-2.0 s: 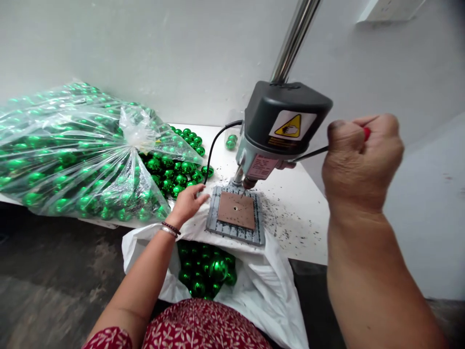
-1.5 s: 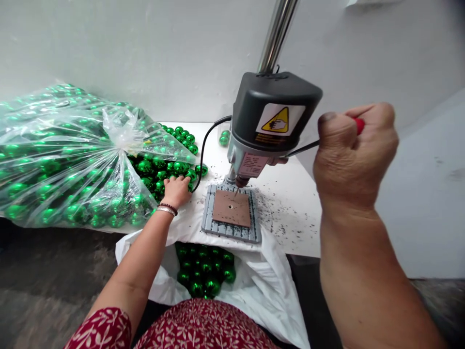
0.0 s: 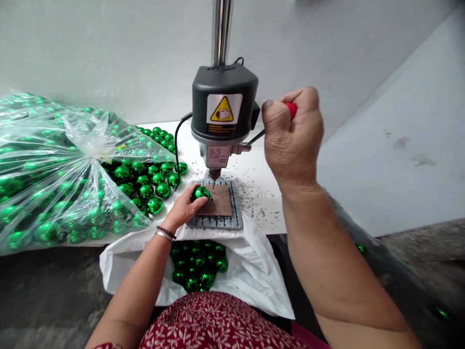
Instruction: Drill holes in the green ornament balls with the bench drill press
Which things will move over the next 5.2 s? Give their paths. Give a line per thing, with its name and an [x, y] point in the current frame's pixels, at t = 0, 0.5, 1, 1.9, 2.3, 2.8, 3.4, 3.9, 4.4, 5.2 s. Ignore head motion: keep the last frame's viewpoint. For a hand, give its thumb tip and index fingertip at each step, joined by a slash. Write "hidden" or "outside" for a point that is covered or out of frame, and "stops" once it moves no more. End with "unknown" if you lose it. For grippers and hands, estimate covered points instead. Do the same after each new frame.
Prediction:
drill press lever with red knob: [291, 111] [291, 110] [291, 111] [291, 117] [286, 151] [274, 176] [287, 152] [293, 112] [292, 115] [292, 118]
green ornament ball: [201, 195] [205, 194] [211, 193] [213, 195] [214, 195] [214, 196] [214, 195] [204, 252] hidden hidden
left hand: [205, 198]/[202, 186] [209, 200]/[204, 186] [213, 200]/[213, 183] [218, 204]/[217, 188] [217, 205]/[216, 189] [217, 205]/[216, 190] [218, 205]/[216, 192] [182, 194]/[181, 186] [169, 194]/[162, 183] [206, 201]/[203, 190]
right hand: [271, 97]/[276, 113] [271, 95]/[276, 113] [269, 99]/[277, 113] [270, 105]/[276, 119] [268, 143]/[274, 150] [260, 165]/[265, 170] [266, 144]/[270, 149] [269, 111]/[275, 116] stops

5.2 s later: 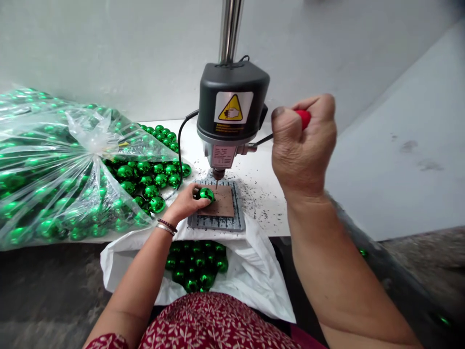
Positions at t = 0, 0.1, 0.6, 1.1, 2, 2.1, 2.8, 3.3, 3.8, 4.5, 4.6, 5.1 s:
drill press lever with red knob: [303, 118] [302, 119] [303, 122] [302, 122] [303, 122] [303, 122] [304, 123] [302, 125] [293, 163] [278, 187] [276, 190] [302, 124]
green ornament ball: [206, 197] [208, 194] [215, 194] [213, 191] [216, 193] [215, 192] [213, 190] [217, 194] [217, 195] [217, 195] [217, 195] [210, 217]
left hand: [208, 201]/[205, 190] [210, 200]/[206, 189] [218, 202]/[216, 188] [218, 198]/[216, 188] [219, 200]/[219, 187] [219, 201]/[218, 187] [216, 198]/[216, 189] [222, 205]/[220, 190] [221, 205]/[220, 189] [221, 205]/[220, 192] [221, 205]/[220, 191] [211, 228]/[215, 200]
right hand: [278, 109]/[287, 119] [278, 109]/[287, 120] [274, 114]/[288, 121] [279, 111]/[287, 122] [280, 110]/[288, 122] [280, 110]/[289, 122] [276, 112]/[293, 121] [281, 117]/[289, 127] [275, 154]/[279, 162] [264, 180]/[265, 182] [264, 180]/[265, 181] [279, 115]/[284, 124]

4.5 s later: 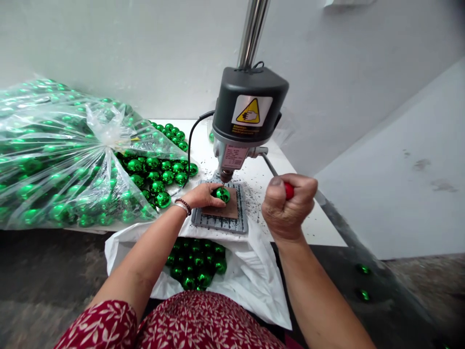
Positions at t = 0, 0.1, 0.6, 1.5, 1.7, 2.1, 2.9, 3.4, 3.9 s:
drill press lever with red knob: [288, 191] [285, 193] [318, 131] [319, 133] [319, 134] [318, 136] [318, 138] [317, 142] [305, 169]
green ornament ball: [222, 196] [222, 196] [214, 217] hidden hidden hidden hidden hidden hidden
green ornament ball: hidden hidden hidden [191, 193] [206, 200] [212, 191] [219, 193] stops
left hand: [226, 206]/[226, 193] [226, 206]/[226, 192] [214, 227]/[220, 200] [195, 201]/[192, 185] [208, 201]/[204, 193] [216, 198]/[214, 184] [222, 202]/[221, 185] [226, 202]/[224, 188] [227, 202]/[224, 191]
right hand: [274, 183]/[275, 185] [274, 182]/[275, 184] [296, 121]/[300, 130] [294, 121]/[301, 129] [295, 120]/[301, 132] [295, 123]/[303, 133] [296, 124]/[302, 134] [295, 131]/[299, 140] [288, 158]/[290, 167]

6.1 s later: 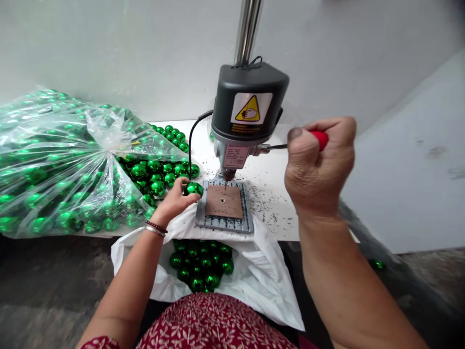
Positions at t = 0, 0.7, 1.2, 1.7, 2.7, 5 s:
drill press lever with red knob: [319, 140] [317, 141] [316, 149] [314, 159] [291, 192] [305, 99]
green ornament ball: [193, 190] [220, 191] [225, 196] [225, 197] [224, 191] [222, 188]
left hand: [197, 195]/[190, 181] [225, 195]/[220, 185] [228, 203]/[224, 189] [229, 203]/[224, 191] [217, 201]/[221, 204] [183, 186]/[179, 168]
right hand: [294, 133]/[301, 135] [295, 129]/[300, 135] [294, 138]/[299, 141] [293, 149]/[297, 153] [276, 182]/[278, 183] unknown

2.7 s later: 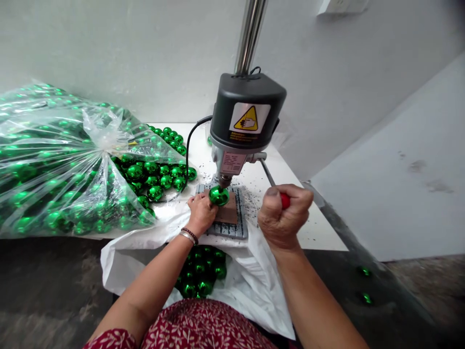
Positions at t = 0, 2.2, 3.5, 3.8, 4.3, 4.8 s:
drill press lever with red knob: [284, 201] [299, 111] stops
green ornament ball: [219, 196] [217, 193] [213, 194] [208, 196] stops
green ornament ball: hidden [174, 179] [181, 221] [179, 222] [183, 222] [187, 224]
left hand: [211, 206]/[215, 209] [178, 189]/[175, 171] [175, 216]/[179, 210] [173, 218]/[178, 211] [179, 218]/[183, 212] [184, 220]/[186, 213]

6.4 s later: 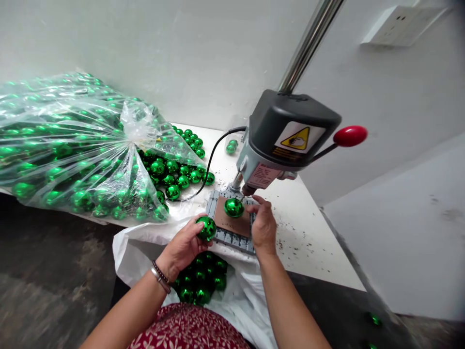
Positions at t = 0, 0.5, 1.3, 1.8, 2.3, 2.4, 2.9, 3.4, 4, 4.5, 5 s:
green ornament ball: [233, 207] [233, 207] [236, 207] [236, 219] [230, 262] [230, 276] [236, 295] [218, 322] stops
green ornament ball: [206, 229] [204, 229] [204, 230] [203, 235] [199, 264] [198, 270] [196, 282] [193, 283] [194, 277] [195, 277] [194, 272]
left hand: [205, 223]/[206, 216] [205, 223]/[206, 217] [205, 225]/[205, 218] [203, 229]/[203, 220] [199, 259]/[200, 244] [199, 266]/[200, 250] [196, 280]/[198, 260] [196, 278]/[196, 258] [194, 272]/[195, 257] [194, 271]/[196, 258] [187, 259]/[194, 254]
right hand: [269, 205]/[256, 199] [262, 204]/[251, 199] [227, 211]/[233, 198] [222, 216]/[235, 208] [213, 262]/[237, 243] [213, 273]/[238, 256] [247, 274]/[243, 256] [263, 268]/[239, 247] [244, 196]/[239, 192] [240, 198]/[239, 198] [240, 197]/[236, 193]

